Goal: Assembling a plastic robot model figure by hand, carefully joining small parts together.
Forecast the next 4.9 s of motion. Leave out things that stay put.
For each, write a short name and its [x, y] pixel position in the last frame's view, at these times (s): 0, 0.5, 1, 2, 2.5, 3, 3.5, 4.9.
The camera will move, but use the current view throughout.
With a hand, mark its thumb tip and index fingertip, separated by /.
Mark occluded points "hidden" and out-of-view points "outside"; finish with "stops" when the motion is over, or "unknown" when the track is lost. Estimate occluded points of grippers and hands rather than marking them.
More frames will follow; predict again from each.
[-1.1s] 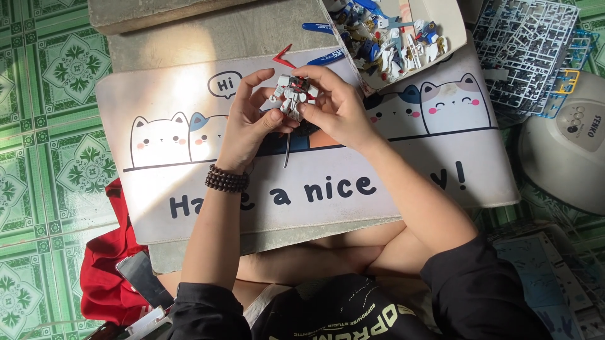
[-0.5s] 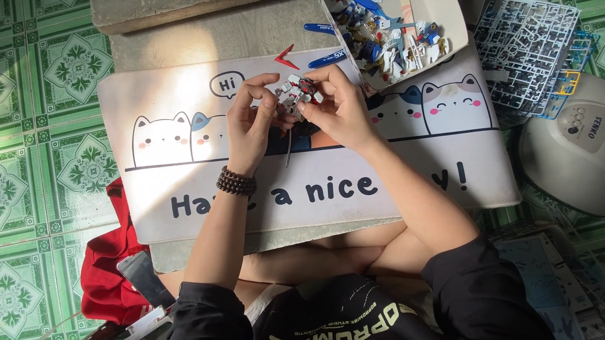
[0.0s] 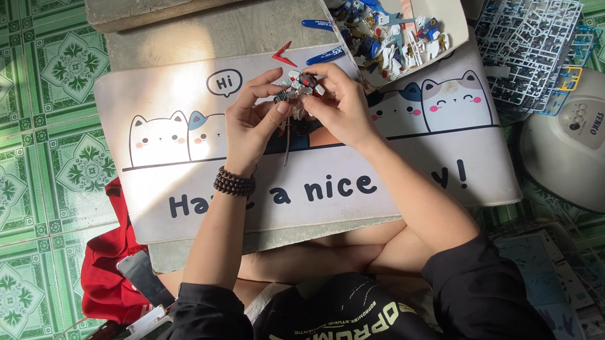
white and red robot model figure: [298, 90] [300, 89] [301, 88] [302, 92] [301, 93] [303, 95] [304, 92] [296, 106]
left hand: [287, 107]/[284, 90] [296, 110]/[281, 95] [296, 114]/[283, 102] [297, 114]/[281, 110] [297, 116]/[280, 110] [296, 117]/[285, 106] [295, 114]/[286, 100] [284, 98]/[286, 84]
right hand: [306, 102]/[304, 73] [309, 97]/[304, 69] [309, 97]/[303, 67] [309, 101]/[300, 72] [310, 104]/[299, 72] [316, 108]/[299, 77] [315, 104]/[301, 73] [306, 113]/[296, 84]

